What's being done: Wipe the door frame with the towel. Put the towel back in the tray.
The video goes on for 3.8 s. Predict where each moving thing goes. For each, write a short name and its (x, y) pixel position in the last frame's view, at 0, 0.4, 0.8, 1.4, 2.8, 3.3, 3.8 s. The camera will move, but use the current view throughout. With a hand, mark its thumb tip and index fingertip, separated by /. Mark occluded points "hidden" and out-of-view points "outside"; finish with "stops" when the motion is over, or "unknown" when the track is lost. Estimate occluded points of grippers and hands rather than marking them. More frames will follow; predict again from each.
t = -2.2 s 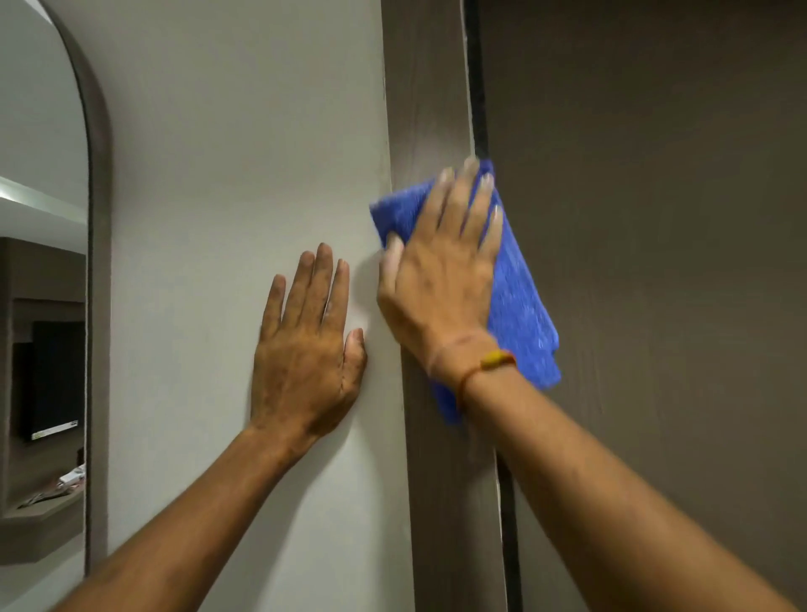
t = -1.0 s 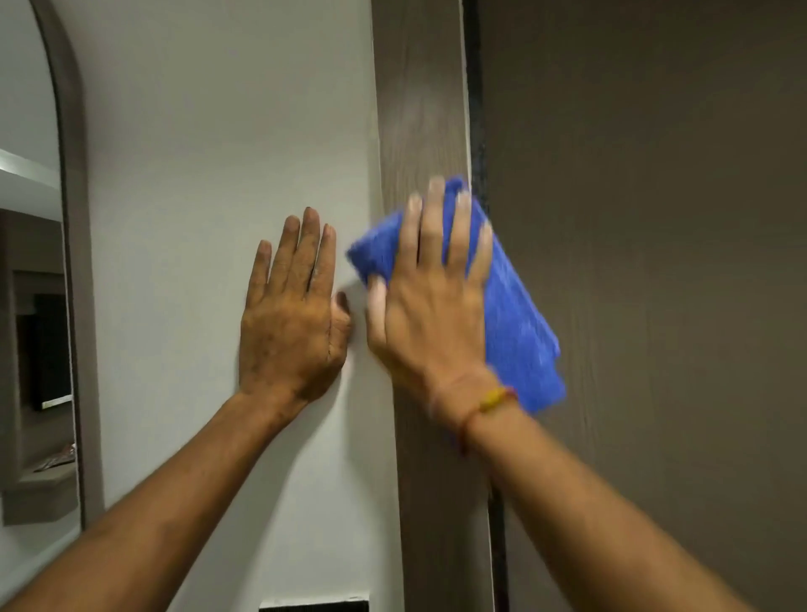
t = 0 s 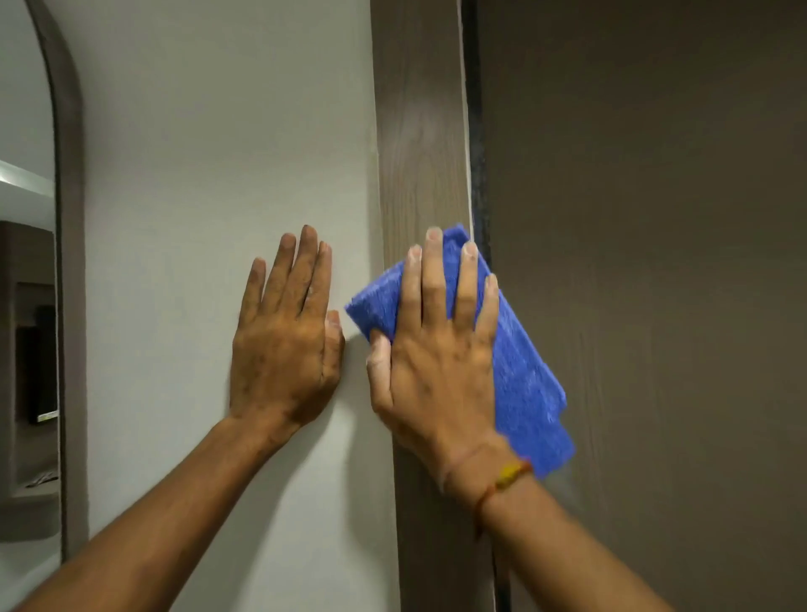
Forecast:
blue towel: (469, 353) (471, 360) (463, 278) (463, 351) (493, 481) hidden hidden
left hand: (332, 312)/(319, 246) (333, 309)/(318, 243) (333, 310)/(317, 245) (332, 311)/(317, 248) (450, 442)/(443, 366) unknown
right hand: (381, 335)/(421, 252) (380, 335)/(423, 254) (376, 250)/(421, 171) (370, 321)/(413, 241) (536, 372)/(538, 340) outside unknown

